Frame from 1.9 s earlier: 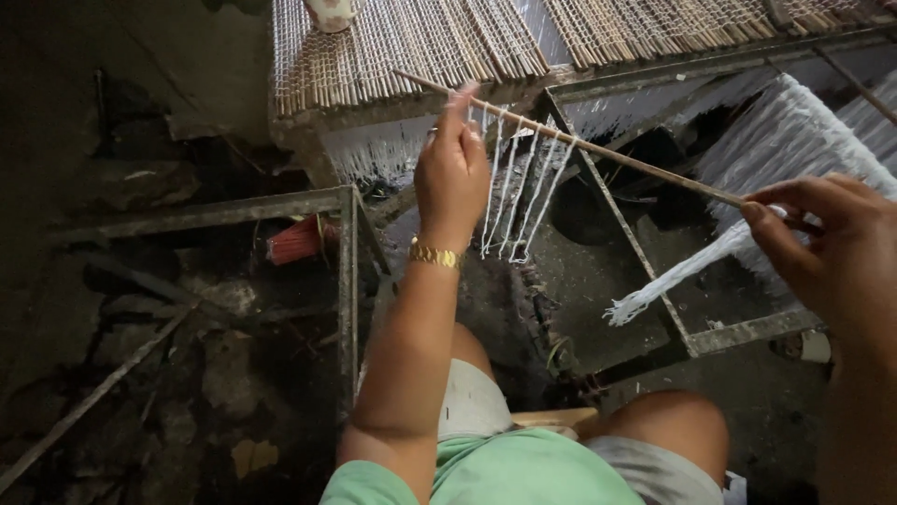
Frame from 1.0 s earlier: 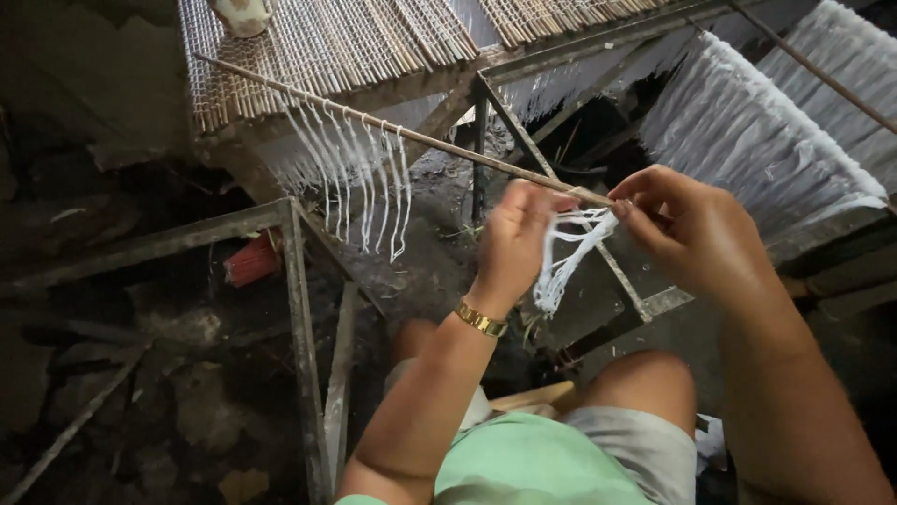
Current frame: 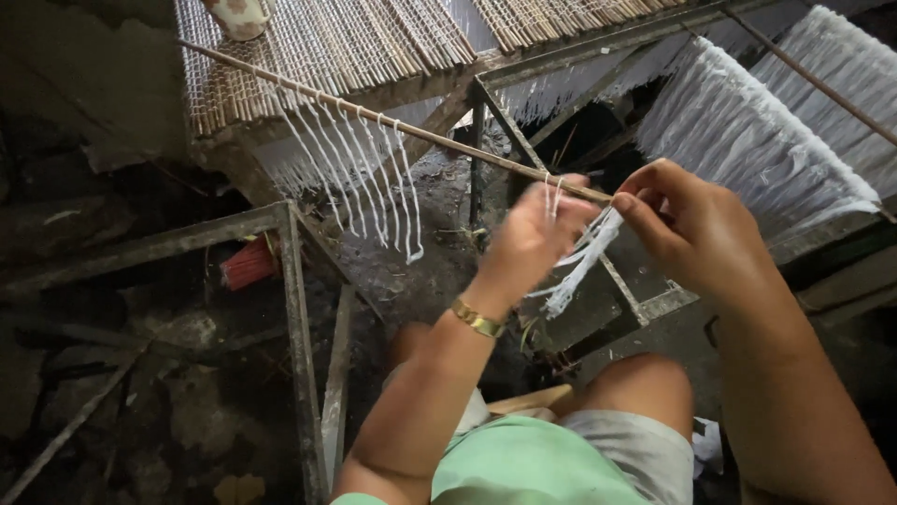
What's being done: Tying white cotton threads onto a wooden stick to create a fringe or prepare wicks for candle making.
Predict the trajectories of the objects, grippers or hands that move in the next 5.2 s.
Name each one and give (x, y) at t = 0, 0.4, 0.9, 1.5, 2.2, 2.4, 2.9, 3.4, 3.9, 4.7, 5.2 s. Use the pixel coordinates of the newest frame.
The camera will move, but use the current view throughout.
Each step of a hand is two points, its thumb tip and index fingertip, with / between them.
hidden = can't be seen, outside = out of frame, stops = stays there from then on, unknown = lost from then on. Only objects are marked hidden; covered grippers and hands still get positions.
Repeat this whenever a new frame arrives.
wooden stick with hanging threads: (413, 130) (412, 130) (401, 146) (417, 145) (412, 144) (414, 138) (429, 144) (484, 132) (476, 95) (406, 130) (392, 124)
bunch of white cotton threads: (586, 257) (590, 240) (582, 258) (584, 257) (593, 260) (590, 264) (575, 271) (624, 246) (624, 237) (580, 261) (590, 260)
left hand: (580, 208)/(581, 198) (599, 232)/(593, 217) (578, 225)/(587, 221) (526, 209)/(536, 212) (538, 200)/(538, 194) (513, 190)/(516, 189) (436, 166)/(447, 180) (431, 183)/(449, 211) (486, 238)/(492, 244) (578, 210)/(587, 208) (584, 217)/(601, 212)
right hand: (621, 204)/(623, 205) (627, 199)/(616, 199) (624, 203)/(618, 206) (640, 210)/(630, 201) (647, 211)/(633, 207) (643, 208)/(636, 205) (638, 212)/(638, 212) (679, 171)/(691, 168) (685, 149)/(689, 145) (642, 207)/(644, 206) (638, 206)/(636, 202)

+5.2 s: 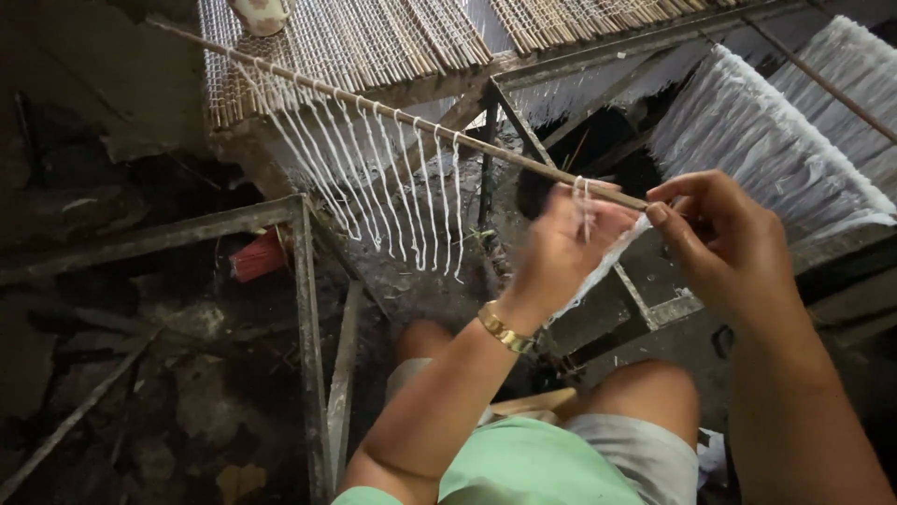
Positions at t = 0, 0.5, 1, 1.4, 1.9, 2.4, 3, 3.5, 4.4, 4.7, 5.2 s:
wooden stick with hanging threads: (413, 121) (414, 123) (397, 106) (391, 109) (392, 110) (394, 113) (414, 108) (460, 105) (421, 105) (409, 89) (399, 96)
bunch of white cotton threads: (605, 262) (617, 227) (625, 237) (618, 240) (585, 249) (595, 252) (585, 224) (601, 222) (602, 207) (613, 208) (603, 220)
left hand: (602, 218)/(618, 215) (597, 213)/(607, 206) (611, 220)/(625, 218) (596, 216)/(592, 205) (590, 213)/(588, 207) (580, 202)/(580, 186) (490, 162)/(503, 173) (472, 174)/(493, 207) (587, 194)/(598, 197) (611, 218)/(614, 205) (599, 210)/(616, 199)
right hand: (656, 210)/(654, 205) (665, 210)/(646, 205) (626, 225)/(653, 211) (642, 211)/(668, 219) (649, 208)/(676, 222) (656, 210)/(639, 193) (641, 204)/(631, 205) (684, 178)/(684, 183) (640, 193)/(632, 184) (639, 187)/(635, 180) (626, 201)/(636, 199)

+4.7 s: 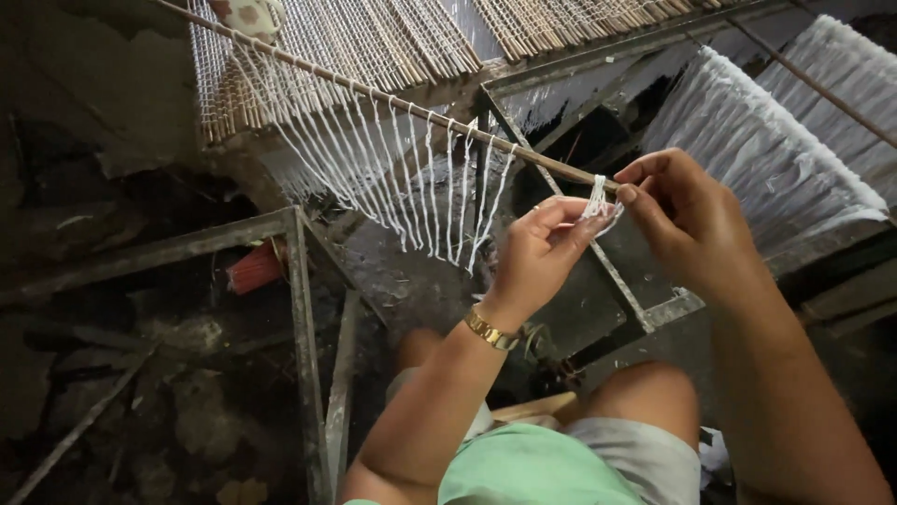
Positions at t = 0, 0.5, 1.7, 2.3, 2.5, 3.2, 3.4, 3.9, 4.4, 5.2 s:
wooden stick with hanging threads: (392, 101) (383, 108) (341, 127) (313, 101) (318, 98) (353, 102) (337, 105) (346, 139) (330, 135) (326, 114)
bunch of white cotton threads: (598, 213) (588, 225) (623, 244) (666, 295) (667, 297) (641, 293) stops
left hand: (598, 221)/(601, 209) (585, 214)/(602, 203) (509, 163)/(527, 162) (447, 126)/(469, 119) (469, 132)/(490, 128) (603, 208)/(610, 196) (597, 225)/(603, 219) (579, 211)/(586, 213) (553, 206)/(560, 200) (568, 220)/(569, 209)
right hand: (624, 191)/(620, 184) (612, 205)/(622, 202) (725, 245)/(710, 231) (769, 295)/(767, 291) (764, 276)/(764, 271) (620, 195)/(613, 184) (623, 199)/(626, 196) (628, 205)/(627, 207) (613, 208)/(618, 210) (619, 203)/(613, 200)

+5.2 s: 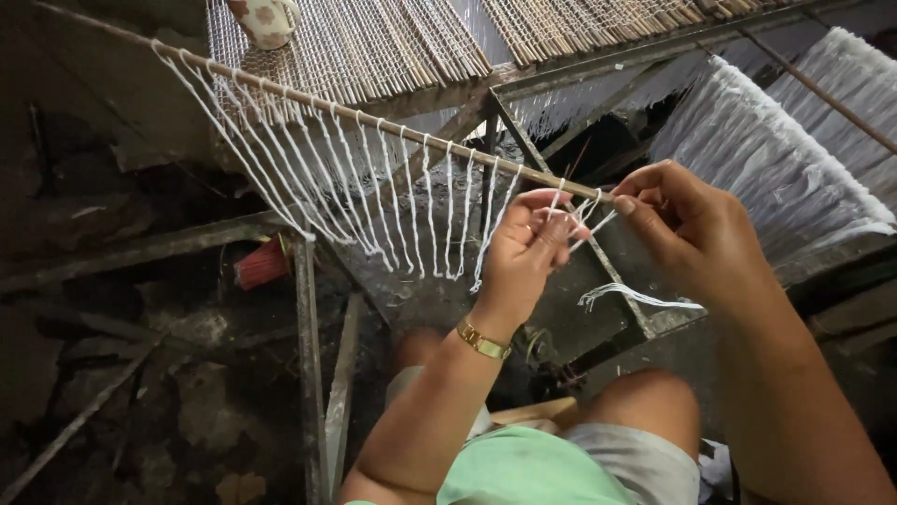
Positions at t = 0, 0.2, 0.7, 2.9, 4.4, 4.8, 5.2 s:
wooden stick with hanging threads: (336, 109) (345, 124) (366, 95) hidden hidden hidden hidden
bunch of white cotton threads: (638, 296) (638, 296) (638, 296) (638, 296) (638, 296) (674, 303) (705, 295)
left hand: (570, 221)/(572, 210) (580, 231)/(587, 224) (555, 204)/(557, 193) unknown
right hand: (621, 205)/(615, 202) (637, 202)/(614, 200) (615, 202)/(622, 201) outside (570, 178)/(563, 173) (756, 275)/(752, 269) (732, 285)/(739, 315)

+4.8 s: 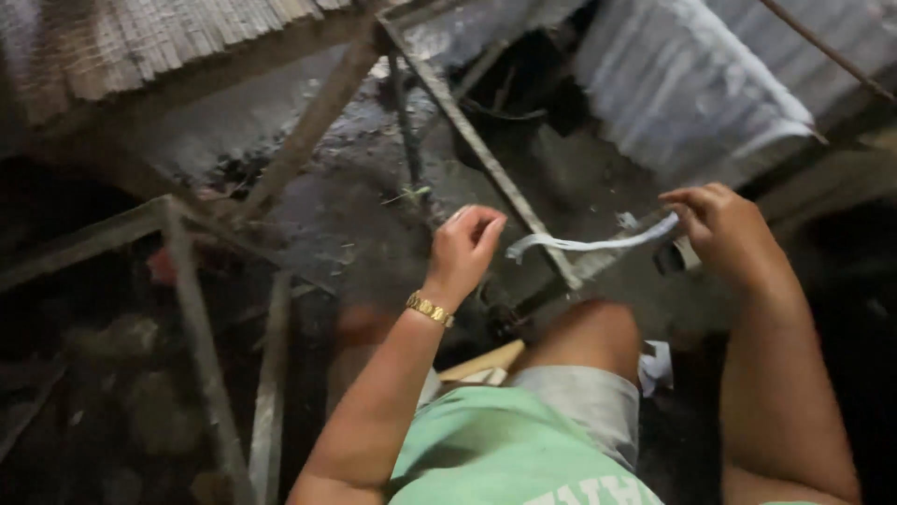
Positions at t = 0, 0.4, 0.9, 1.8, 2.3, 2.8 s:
bunch of white cotton threads: (596, 245) (624, 235) (615, 278) (291, 255) (326, 228) (314, 191)
bare wooden stick: (834, 53) (834, 53) (834, 53) outside outside (503, 259)
left hand: (501, 223)/(500, 221) (591, 259)/(585, 248) (629, 258)/(625, 247) (293, 257)/(292, 250) (296, 216)/(296, 206) (304, 195)/(316, 185)
right hand: (671, 205)/(668, 198) (651, 216)/(660, 244) (615, 278)/(615, 303) (837, 78)/(856, 59) (836, 93)/(832, 101) (678, 295)/(670, 276)

